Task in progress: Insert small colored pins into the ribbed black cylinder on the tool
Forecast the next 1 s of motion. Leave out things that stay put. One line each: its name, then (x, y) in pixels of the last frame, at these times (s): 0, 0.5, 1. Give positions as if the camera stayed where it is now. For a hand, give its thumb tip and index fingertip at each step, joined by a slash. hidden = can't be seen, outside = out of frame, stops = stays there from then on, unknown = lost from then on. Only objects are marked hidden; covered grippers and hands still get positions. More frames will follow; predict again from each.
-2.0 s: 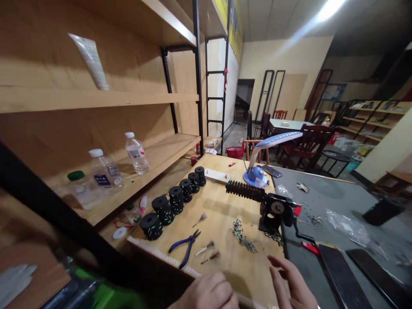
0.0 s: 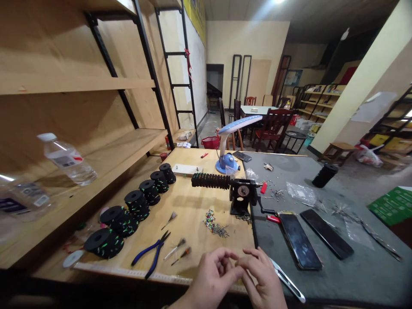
left hand: (242, 268)/(239, 262) (237, 253)/(231, 260) (235, 260)/(233, 268)

